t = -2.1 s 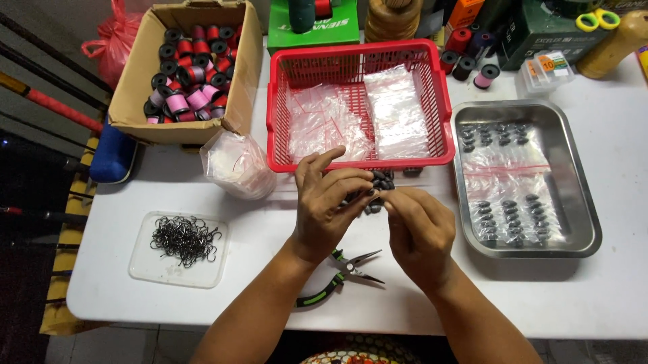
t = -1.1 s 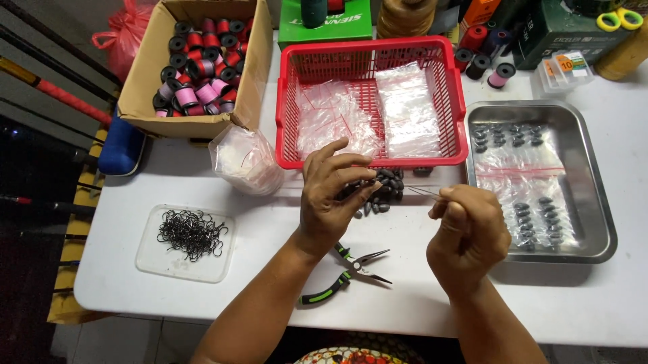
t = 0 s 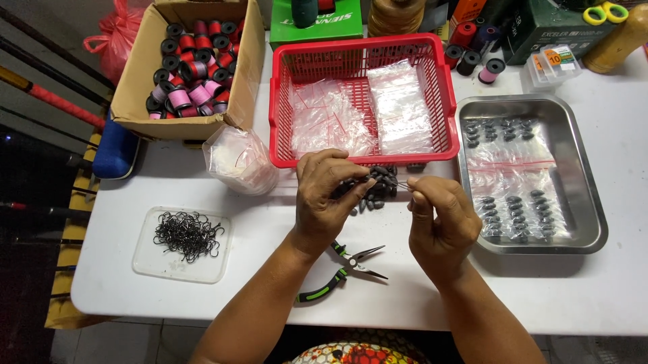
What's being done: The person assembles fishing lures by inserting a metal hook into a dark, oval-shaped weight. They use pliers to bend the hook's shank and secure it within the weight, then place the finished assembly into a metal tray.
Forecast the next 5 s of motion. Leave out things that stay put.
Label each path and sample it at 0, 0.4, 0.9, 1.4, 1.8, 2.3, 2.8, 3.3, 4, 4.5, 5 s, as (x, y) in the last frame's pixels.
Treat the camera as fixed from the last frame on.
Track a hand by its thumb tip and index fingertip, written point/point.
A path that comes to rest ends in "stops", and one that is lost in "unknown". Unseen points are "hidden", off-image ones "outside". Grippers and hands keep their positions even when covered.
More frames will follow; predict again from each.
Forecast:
dark oval lead weight: (372, 176) (362, 171) (365, 168) (373, 175) (372, 179) (374, 180) (375, 180) (382, 183) (383, 180) (395, 198) (388, 186)
thin metal wire: (401, 184) (402, 182) (408, 162) (413, 162) (386, 181) (382, 188) (382, 187) (395, 183) (404, 184) (406, 182) (404, 177)
left hand: (374, 182)/(367, 171) (364, 176)/(356, 169) (363, 171)/(366, 163) (372, 182)/(371, 168) (373, 185)/(370, 175) (377, 185)/(373, 176) (377, 186)/(374, 177) (383, 190)/(381, 176) (380, 184)/(378, 169) (396, 204)/(399, 189) (388, 192)/(393, 181)
right hand: (420, 190)/(411, 183) (426, 187)/(416, 178) (445, 159)/(430, 156) (432, 166)/(418, 159) (411, 185)/(400, 179) (403, 203)/(392, 191) (397, 200)/(385, 190) (415, 178)/(404, 174) (422, 167)/(408, 170) (422, 157)/(415, 156) (426, 155)/(412, 160)

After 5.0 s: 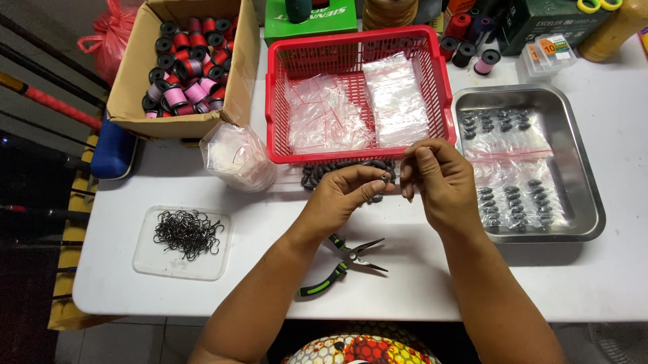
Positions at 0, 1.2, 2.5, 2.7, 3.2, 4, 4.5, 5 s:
thin metal wire: (401, 169) (392, 173) (387, 175) (394, 166) (392, 165) (386, 165) (389, 164) (387, 169)
right hand: (422, 146)/(408, 151) (402, 146)/(395, 150) (393, 154)/(387, 161) (402, 145)/(396, 151) (395, 149)/(391, 157) (387, 149)/(386, 153) (396, 145)/(394, 153) (385, 150)/(386, 156)

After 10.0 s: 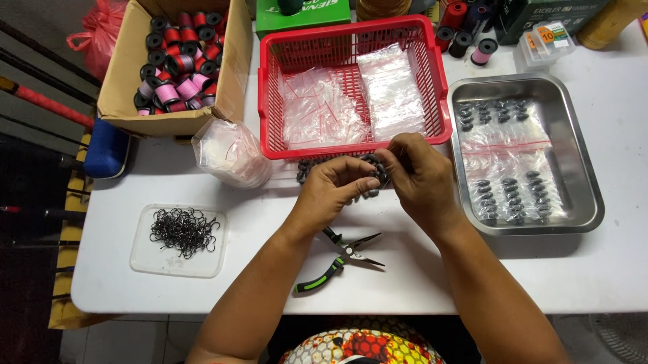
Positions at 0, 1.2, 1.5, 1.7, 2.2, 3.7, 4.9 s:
thin metal wire: (380, 165) (379, 168) (379, 169) (380, 169) (390, 191) (387, 172) (380, 146)
right hand: (378, 150)/(390, 152) (376, 150)/(395, 151) (381, 149)/(397, 149) (379, 149)/(394, 147) (379, 154)/(383, 157) (390, 164)/(385, 158) (381, 147)/(378, 138)

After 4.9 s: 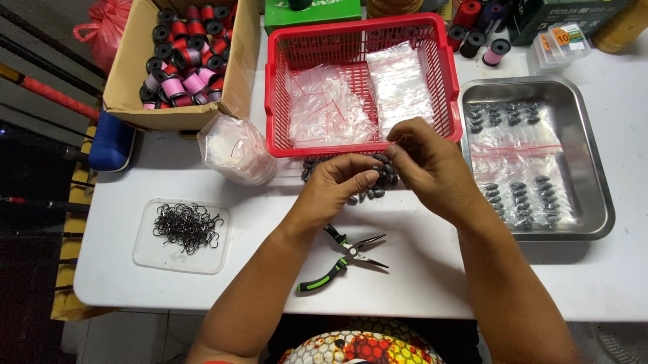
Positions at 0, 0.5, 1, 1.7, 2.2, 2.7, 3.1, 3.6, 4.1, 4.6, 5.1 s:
thin metal wire: (389, 148) (385, 153) (383, 157) (400, 139) (393, 143) (392, 143) (377, 155) (389, 147) (382, 154) (378, 156) (389, 149)
right hand: (389, 149)/(387, 139) (386, 151)/(386, 147) (385, 155)/(382, 146) (392, 149)/(390, 134) (384, 153)/(386, 137) (381, 153)/(385, 142) (379, 157)/(380, 149) (390, 148)/(389, 139) (386, 153)/(387, 146) stops

